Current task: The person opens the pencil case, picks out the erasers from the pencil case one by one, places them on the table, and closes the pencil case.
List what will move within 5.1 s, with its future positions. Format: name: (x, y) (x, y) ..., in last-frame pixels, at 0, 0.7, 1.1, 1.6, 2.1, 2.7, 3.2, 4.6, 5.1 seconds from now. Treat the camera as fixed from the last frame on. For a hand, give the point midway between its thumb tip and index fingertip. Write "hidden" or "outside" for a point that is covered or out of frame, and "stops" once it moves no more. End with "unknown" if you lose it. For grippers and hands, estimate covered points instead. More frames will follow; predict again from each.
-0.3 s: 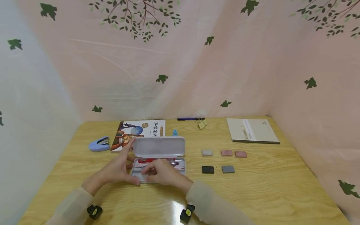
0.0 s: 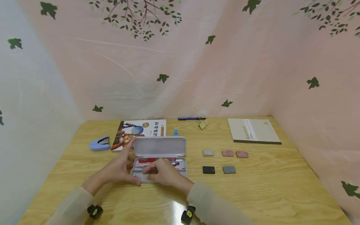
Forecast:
translucent white pencil case: (160, 161) (160, 161) (160, 160) (160, 161) (160, 161) (160, 161) (159, 161) (159, 168) (158, 169)
white eraser: hidden (171, 169) (211, 165) (246, 169) stops
left hand: (139, 158) (139, 158) (139, 158) (139, 158) (139, 158) (139, 158) (139, 158) (137, 167) (132, 167)
right hand: (146, 176) (176, 165) (216, 162) (250, 164) (252, 161) (247, 156) (211, 143) (183, 156) (183, 163)

